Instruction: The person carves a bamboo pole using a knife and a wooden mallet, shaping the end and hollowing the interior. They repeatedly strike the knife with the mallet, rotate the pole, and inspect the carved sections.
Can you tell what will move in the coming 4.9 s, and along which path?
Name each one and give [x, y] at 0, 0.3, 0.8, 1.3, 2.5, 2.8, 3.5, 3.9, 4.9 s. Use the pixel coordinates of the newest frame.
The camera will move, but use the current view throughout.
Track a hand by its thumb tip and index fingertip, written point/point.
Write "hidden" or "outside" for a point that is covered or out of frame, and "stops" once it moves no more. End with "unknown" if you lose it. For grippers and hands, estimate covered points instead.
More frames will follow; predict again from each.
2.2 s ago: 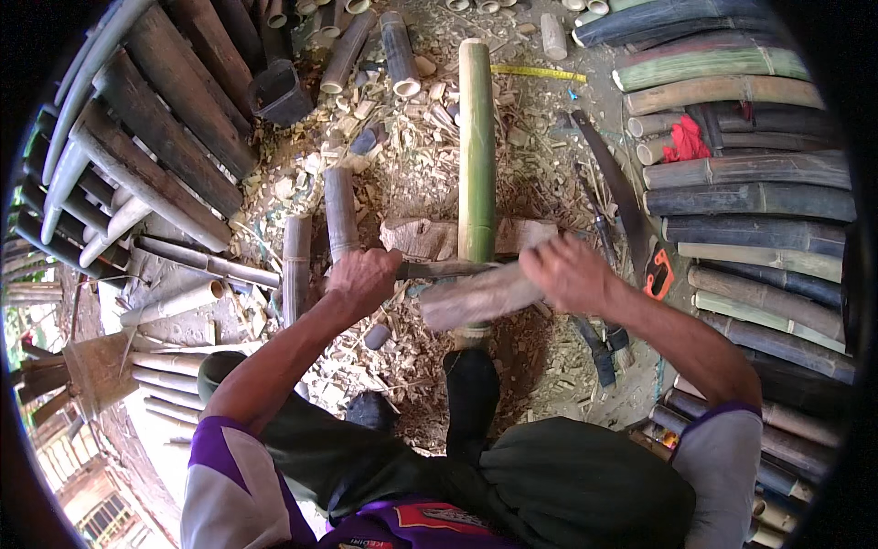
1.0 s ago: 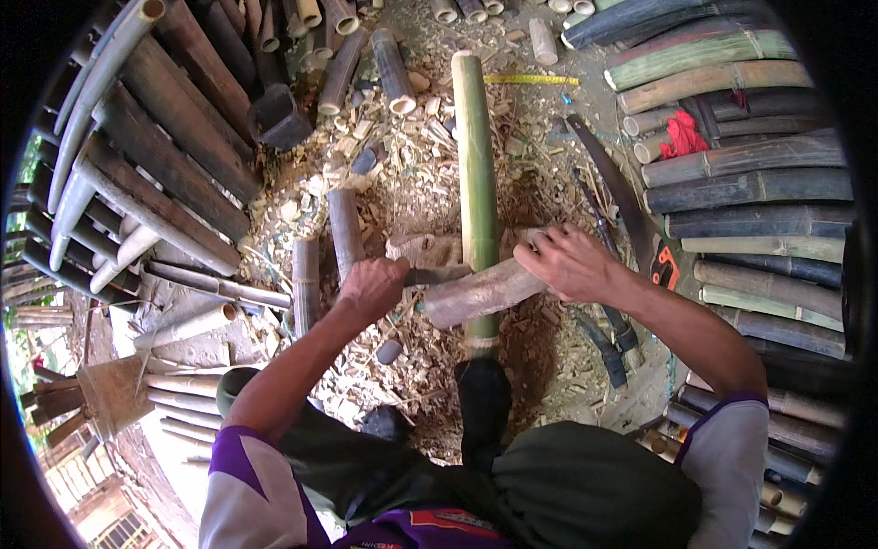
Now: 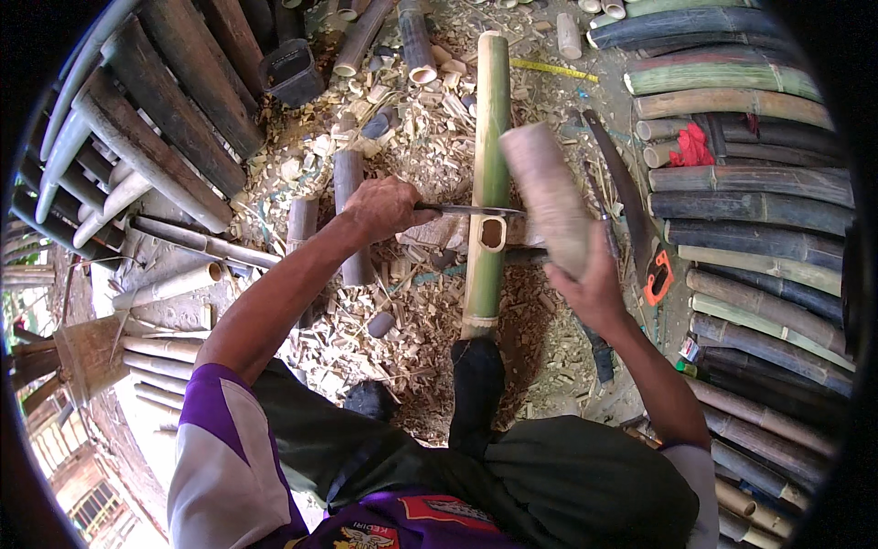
wooden log mallet: [551, 203] [540, 148] [505, 170] [488, 205] [486, 277] [482, 298] [467, 349] [514, 269] [508, 289]
long knife with black handle: [446, 209] [443, 208] [444, 211] [435, 213] [414, 247] [416, 248] [427, 244] [434, 254] [437, 249]
left hand: [433, 217]/[410, 212] [432, 219]/[404, 213] [437, 220]/[402, 212] [432, 218]/[407, 218] [378, 250]/[378, 244] [379, 249]/[377, 244] [403, 251]/[395, 247] [402, 255]/[397, 257] [399, 252]/[398, 243]
right hand: [552, 269]/[574, 217] [550, 222]/[574, 166] [517, 232]/[535, 192] [511, 251]/[525, 207] [536, 268]/[518, 229] [530, 271]/[514, 234] [528, 350]/[513, 312] [557, 277]/[544, 240] [555, 274]/[543, 229]

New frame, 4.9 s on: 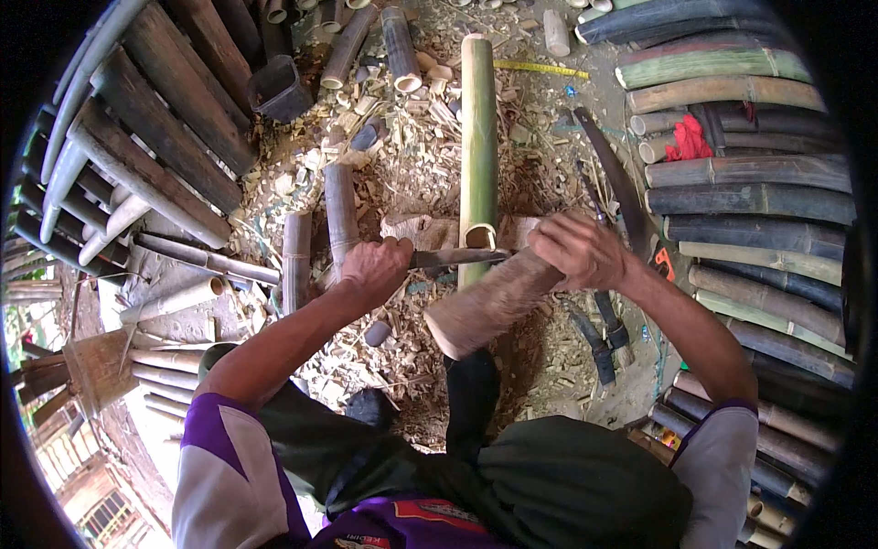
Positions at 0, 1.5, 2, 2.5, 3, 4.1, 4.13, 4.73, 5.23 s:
wooden log mallet: [501, 296] [545, 365] [530, 382] [533, 371] stops
long knife with black handle: [432, 258] [404, 173] [397, 169] stops
curved carving knife with wrapped handle: [615, 328] [615, 328] [615, 328] [615, 328] [609, 321] [498, 225] [496, 231] [449, 308] [425, 284]
left hand: [394, 262]/[393, 253] [397, 203]/[382, 190] [502, 297]/[489, 288] [491, 318]/[480, 307] [523, 353]/[525, 324] [554, 249]/[510, 186] [557, 263]/[522, 195] [467, 374]/[452, 306] [397, 326]/[392, 312]
right hand: [550, 280]/[535, 235] [537, 394]/[555, 374] [515, 392]/[523, 380] [570, 384]/[573, 375] [598, 327]/[604, 313] [536, 252]/[519, 235] [542, 264]/[523, 244] [479, 301]/[459, 310] [468, 292]/[445, 296]

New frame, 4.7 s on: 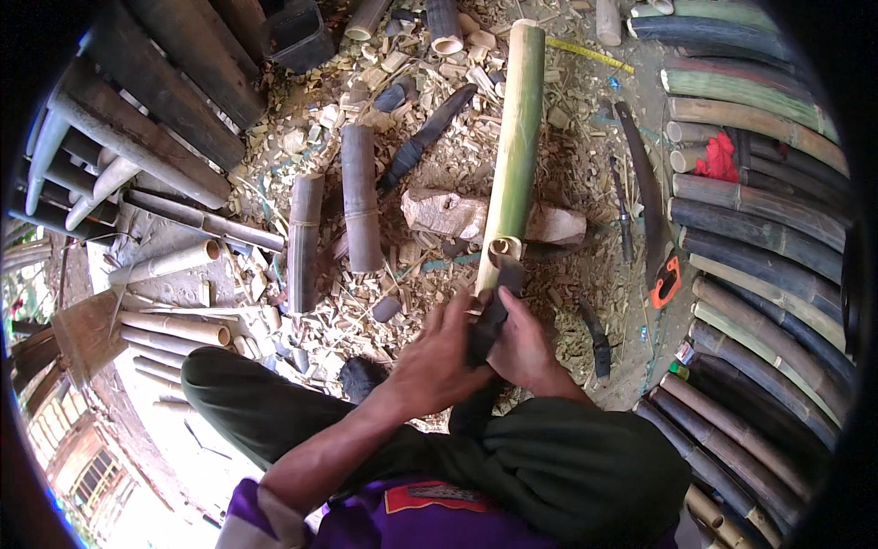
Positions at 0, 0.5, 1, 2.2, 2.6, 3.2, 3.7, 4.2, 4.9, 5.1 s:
curved carving knife with wrapped handle: [490, 320] [451, 293] [495, 337] [514, 329] [450, 301] [492, 320] [572, 263] [562, 219] [549, 314] [489, 321]
left hand: [483, 366]/[475, 295] [418, 314]/[412, 298] [504, 368]/[478, 344] [520, 363]/[494, 352] [444, 337]/[418, 321] [463, 355]/[464, 339] [579, 295]/[623, 263] [568, 238]/[562, 173] [548, 343]/[595, 270] [515, 346]/[568, 301]
right hand: [501, 290]/[478, 296] [490, 280]/[466, 282] [496, 292]/[489, 306] [504, 282]/[500, 293] [469, 264]/[460, 272] [497, 299]/[475, 294] [567, 268]/[572, 243] [540, 223]/[542, 211] [532, 300]/[537, 285] [490, 296]/[495, 294]

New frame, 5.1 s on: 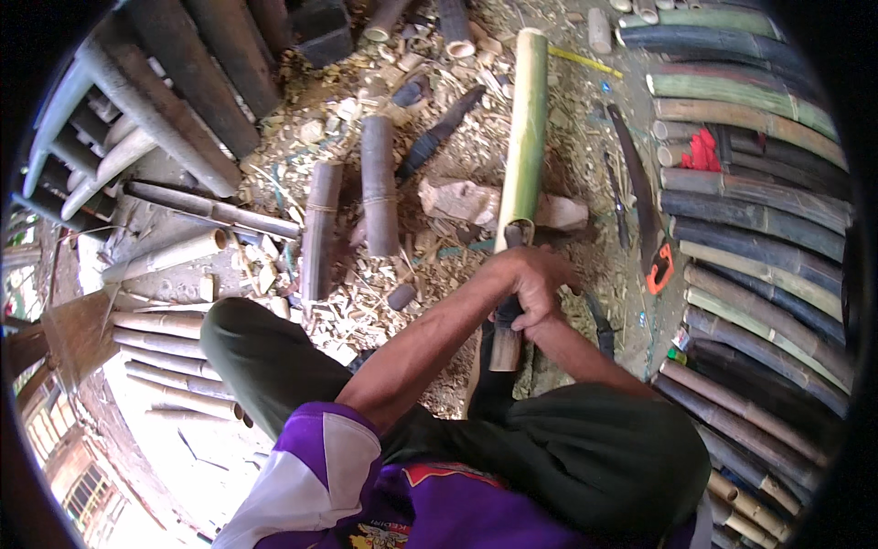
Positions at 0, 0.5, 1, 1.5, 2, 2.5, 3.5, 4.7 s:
curved carving knife with wrapped handle: [509, 305] [598, 245] [611, 264] [611, 264] [611, 264] [609, 276] [606, 292] [496, 291]
short gray bamboo tube: [379, 185] [374, 173] [510, 168] [570, 227] [569, 237] [553, 230] [532, 255] [361, 181]
left hand: [538, 323]/[581, 283] [391, 204]/[357, 192] [513, 233]/[520, 173] [567, 272]/[602, 225] [553, 274]/[582, 234] [548, 277]/[568, 234] [581, 279]/[578, 237] [477, 312]/[464, 298]
right hand: [505, 285]/[507, 285] [586, 260]/[599, 254] [552, 259]/[558, 223] [523, 256]/[536, 205] [702, 195]/[692, 140] [608, 187]/[596, 151] [592, 273]/[600, 263] [517, 266]/[499, 271]

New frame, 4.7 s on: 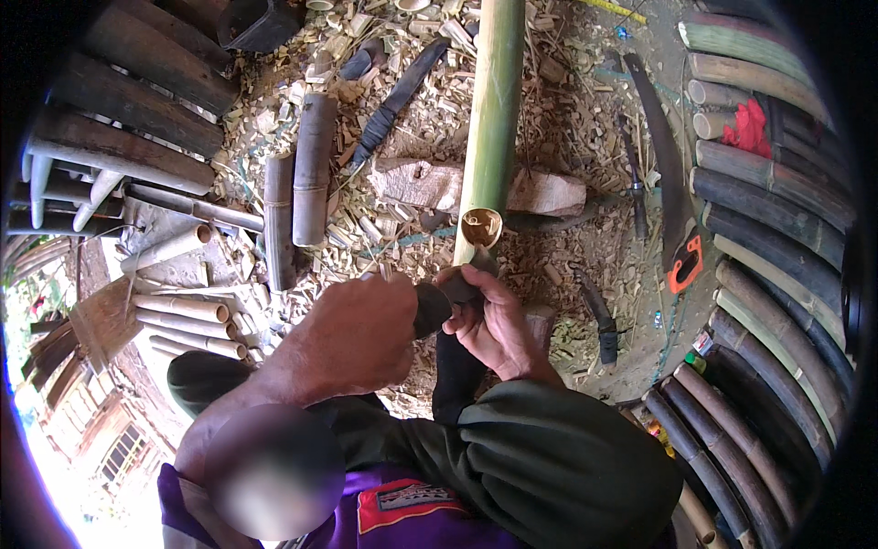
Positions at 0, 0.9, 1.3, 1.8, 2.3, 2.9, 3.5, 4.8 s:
curved carving knife with wrapped handle: [431, 305] [426, 296] [471, 274] [538, 286] [534, 196] [532, 301] [565, 202] [429, 240]
left hand: [394, 336]/[384, 317] [425, 332]/[400, 317] [479, 274]/[468, 277] [542, 342]/[587, 310] [535, 218]/[530, 131] [519, 331]/[568, 289] [557, 235]/[574, 154] [378, 265]/[371, 245]
right hand: [474, 266]/[449, 274] [444, 253]/[439, 259] [497, 235]/[473, 228] [536, 298]/[537, 280] [531, 202]/[525, 172] [524, 308]/[528, 272] [543, 196]/[545, 183] [455, 243]/[433, 241]

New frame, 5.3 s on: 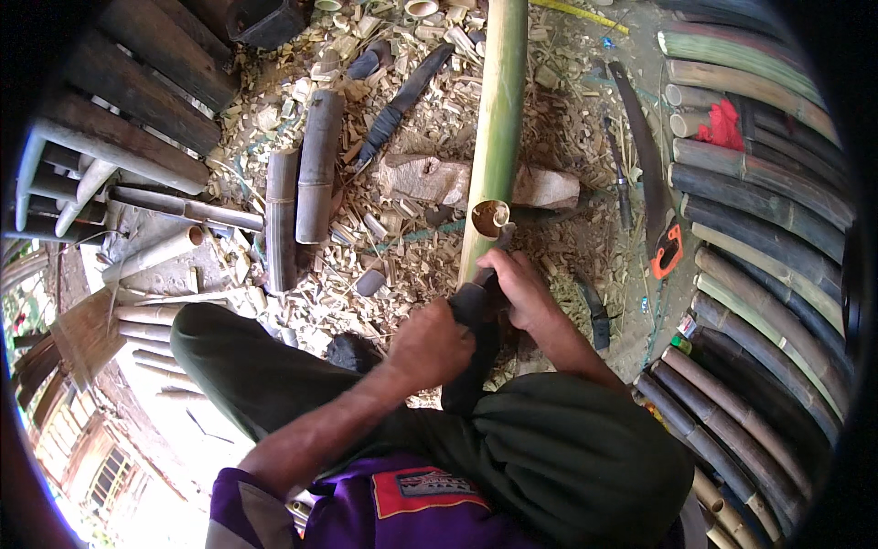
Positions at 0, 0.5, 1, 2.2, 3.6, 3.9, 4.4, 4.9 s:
wooden log mallet: [534, 332] [534, 332] [534, 332] [534, 332] [600, 335] [620, 335] [656, 325] [626, 297]
curved carving knife with wrapped handle: [475, 298] [437, 283] [482, 230] [607, 210] [607, 210] [607, 210] [607, 210] hidden
long thin metal chisel: [619, 173] [619, 173] [619, 173] [615, 176] [571, 265] [555, 256] [555, 240] [541, 240]
left hand: [468, 334]/[440, 323] [433, 319]/[418, 291] [446, 225]/[446, 223] [530, 318]/[527, 296] [590, 292]/[597, 274] [579, 282]/[581, 267] [582, 260]/[580, 244] [564, 279]/[579, 253]
right hand: [486, 255]/[478, 263] [460, 242]/[455, 256] [490, 205]/[468, 202] [618, 211]/[629, 207] [586, 356]/[599, 328] [605, 360]/[624, 326] [619, 342]/[681, 312] [581, 347]/[650, 291]

